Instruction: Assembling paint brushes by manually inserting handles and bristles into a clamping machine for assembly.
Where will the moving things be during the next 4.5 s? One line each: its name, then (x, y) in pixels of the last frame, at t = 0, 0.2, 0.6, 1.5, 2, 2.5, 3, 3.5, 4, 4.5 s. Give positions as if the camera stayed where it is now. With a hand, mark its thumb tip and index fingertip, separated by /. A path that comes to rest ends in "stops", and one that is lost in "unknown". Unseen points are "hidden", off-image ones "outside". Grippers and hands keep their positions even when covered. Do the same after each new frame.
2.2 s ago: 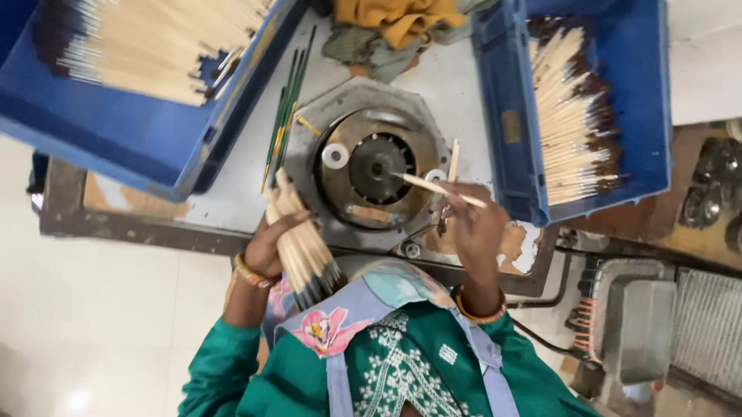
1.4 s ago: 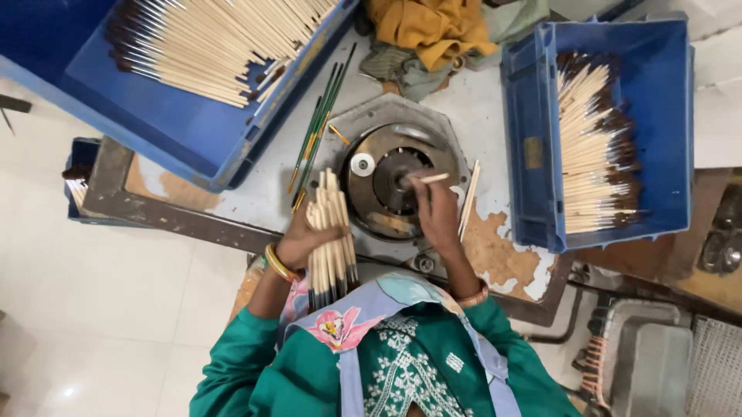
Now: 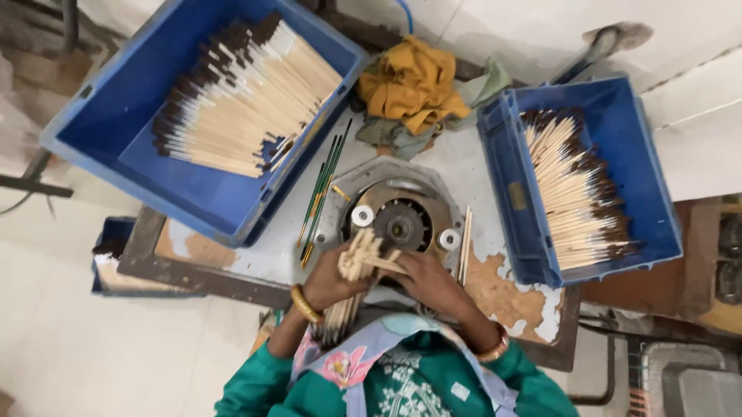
large bundle of wooden paint brushes: (350, 278) (332, 272) (330, 283) (330, 272) (337, 269) (339, 276) (336, 274) (339, 262) (334, 274) (343, 274)
small bunch of wooden paint brushes: (392, 265) (433, 228) (404, 230) (406, 223) (417, 213) (406, 227) (403, 224) (423, 215) (401, 228) (416, 239)
left hand: (372, 282)/(370, 249) (355, 265)/(347, 242) (339, 266)/(331, 239) (335, 253)/(331, 240) (351, 261)/(340, 234) (350, 254)/(349, 241) (349, 263)/(335, 240) (356, 253)/(336, 228) (346, 257)/(341, 245) (369, 273)/(366, 237)
right hand: (388, 273)/(383, 258) (421, 240)/(417, 230) (404, 234)/(408, 227) (408, 235)/(410, 211) (408, 224)/(409, 217) (411, 235)/(412, 215) (404, 232)/(406, 213) (418, 226)/(415, 217) (402, 233)/(407, 216) (401, 250)/(402, 238)

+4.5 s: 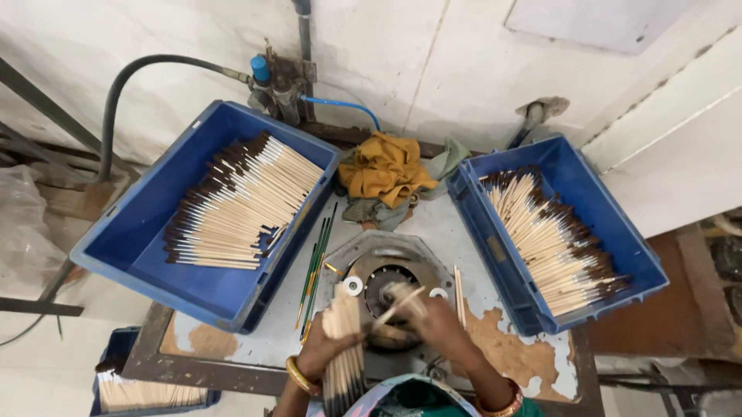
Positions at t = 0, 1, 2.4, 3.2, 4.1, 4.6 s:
large bundle of wooden paint brushes: (343, 345) (352, 332) (339, 344) (347, 352) (327, 363) (341, 357)
small bunch of wooden paint brushes: (408, 301) (384, 321) (399, 291) (376, 339) (399, 307) (483, 289)
left hand: (367, 341)/(360, 306) (371, 340)/(361, 312) (349, 324)/(342, 314) (364, 349)/(357, 322) (338, 349)/(331, 335) (348, 349)/(337, 330)
right hand: (395, 314)/(396, 303) (379, 324)/(381, 306) (407, 294)/(406, 286) (381, 339)/(379, 321) (406, 307)/(403, 290) (474, 291)/(478, 286)

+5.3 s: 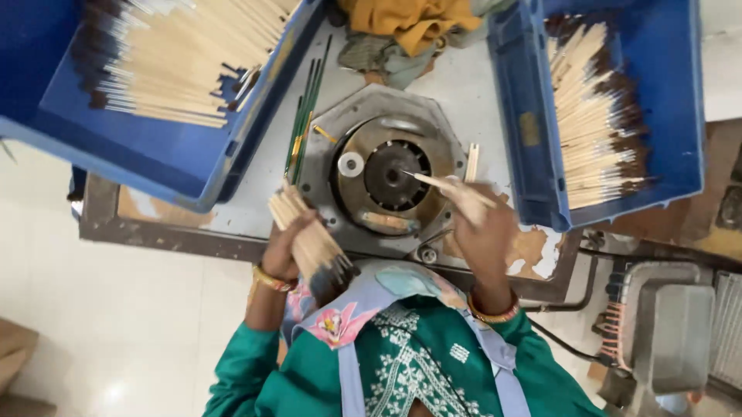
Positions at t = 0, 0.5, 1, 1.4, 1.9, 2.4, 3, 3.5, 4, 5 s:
large bundle of wooden paint brushes: (308, 241) (314, 242) (340, 229) (310, 234) (312, 233) (318, 240) (317, 233) (326, 241) (326, 232) (314, 236)
small bunch of wooden paint brushes: (466, 199) (409, 187) (388, 226) (406, 181) (406, 179) (406, 187) (406, 184) (419, 189) (411, 172) (399, 182)
left hand: (302, 218)/(305, 205) (318, 217)/(315, 209) (354, 245)/(348, 212) (316, 210)/(316, 202) (328, 222)/(319, 200) (324, 211)/(330, 205) (334, 226)/(327, 207) (341, 223)/(332, 197) (339, 225)/(331, 206) (326, 221)/(322, 210)
right hand: (446, 197)/(454, 189) (408, 190)/(417, 167) (380, 234)/(380, 214) (404, 186)/(405, 166) (396, 179)/(404, 165) (408, 195)/(407, 161) (405, 190)/(404, 169) (420, 195)/(419, 173) (411, 181)/(418, 163) (399, 190)/(408, 173)

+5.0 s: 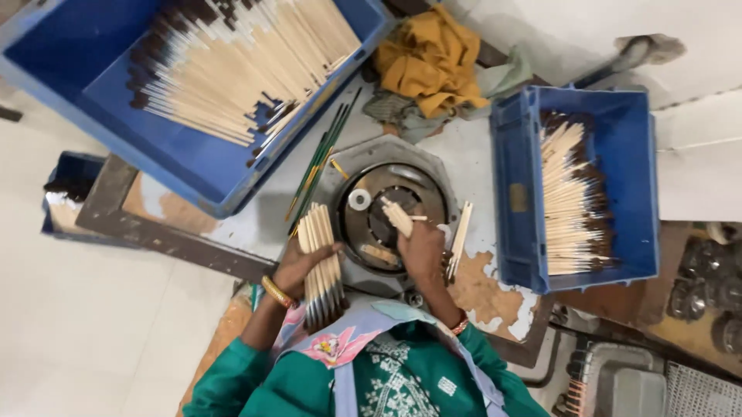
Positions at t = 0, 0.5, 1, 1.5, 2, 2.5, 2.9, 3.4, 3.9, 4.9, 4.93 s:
large bundle of wooden paint brushes: (321, 263) (348, 257) (309, 258) (305, 257) (300, 252) (296, 246) (292, 242) (338, 254) (311, 265) (352, 254) (348, 256)
small bunch of wooden paint brushes: (405, 224) (388, 259) (404, 222) (387, 233) (420, 225) (403, 217) (513, 212) hidden hidden hidden hidden
small bunch of wooden paint brushes: hidden hidden hidden hidden hidden hidden hidden hidden (453, 228) (397, 247) (399, 244)
left hand: (335, 250)/(332, 239) (361, 262)/(360, 241) (320, 235)/(319, 225) (329, 254)/(322, 229) unknown
right hand: (404, 231)/(414, 216) (390, 263)/(393, 247) (408, 226)/(414, 202) (387, 239)/(403, 210) (420, 221)/(426, 199) (403, 223)/(413, 194) (502, 211)/(505, 192) (484, 215)/(487, 201) (456, 227)/(448, 221) (392, 255)/(395, 237) (399, 255)/(398, 240)

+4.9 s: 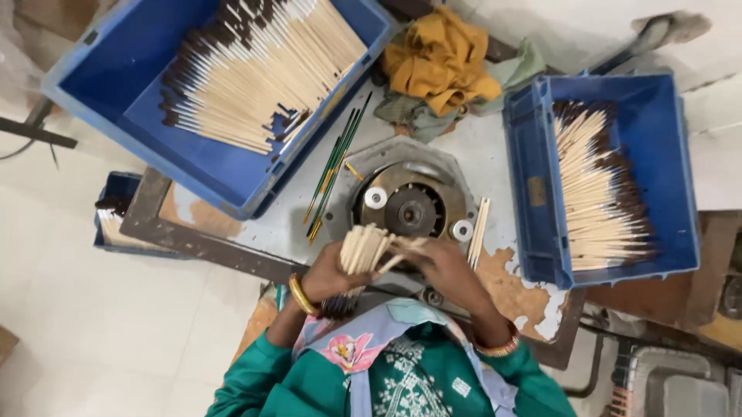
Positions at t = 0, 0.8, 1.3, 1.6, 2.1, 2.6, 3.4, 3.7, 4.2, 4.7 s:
large bundle of wooden paint brushes: (358, 259) (336, 254) (342, 238) (340, 238) (346, 230) (342, 235) (366, 219) (352, 248) (339, 260) (348, 238)
small bunch of wooden paint brushes: (408, 247) (418, 205) (456, 198) (427, 195) (440, 192) (424, 197) (405, 216) (441, 200) (420, 223) (438, 243)
left hand: (374, 274)/(374, 244) (347, 246)/(341, 225) (365, 235)/(361, 219) (352, 226)/(350, 216) (363, 237)/(358, 215) (355, 222)/(354, 217) (377, 247)/(370, 214) (363, 237)/(364, 229) (351, 267)/(353, 251) (360, 259)/(360, 240)
right hand: (409, 257)/(407, 243) (419, 212)/(423, 199) (448, 215)/(445, 203) (428, 206)/(431, 190) (429, 205)/(427, 195) (430, 208)/(434, 185) (406, 212)/(414, 211) (443, 213)/(446, 206) (425, 225)/(428, 207) (435, 258)/(426, 232)

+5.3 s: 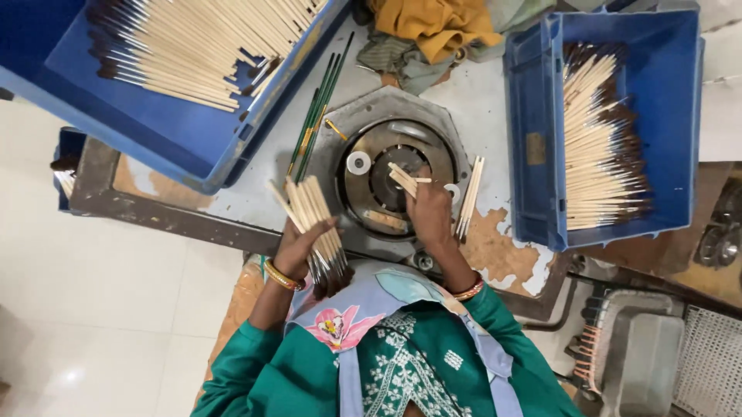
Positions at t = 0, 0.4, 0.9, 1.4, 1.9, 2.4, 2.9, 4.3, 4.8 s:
large bundle of wooden paint brushes: (318, 234) (344, 230) (320, 234) (326, 228) (326, 228) (320, 232) (322, 225) (317, 230) (318, 236)
small bunch of wooden paint brushes: (412, 186) (388, 231) (418, 190) (424, 197) (413, 188) (409, 188) (458, 205) (410, 187) (415, 190)
left hand: (328, 222)/(322, 210) (362, 249)/(356, 222) (331, 224)/(333, 212) (344, 237)/(341, 216) (337, 224)/(337, 208) (332, 228)/(329, 212) (342, 224)/(341, 213) (325, 224)/(325, 209) (338, 238)/(332, 219)
right hand: (409, 189)/(420, 169) (399, 225)/(396, 210) (418, 198)/(425, 171) (411, 194)/(414, 181) (416, 195)/(426, 169) (407, 194)/(418, 171) (420, 212)/(415, 202) (411, 201)/(417, 171) (408, 197)/(411, 179)

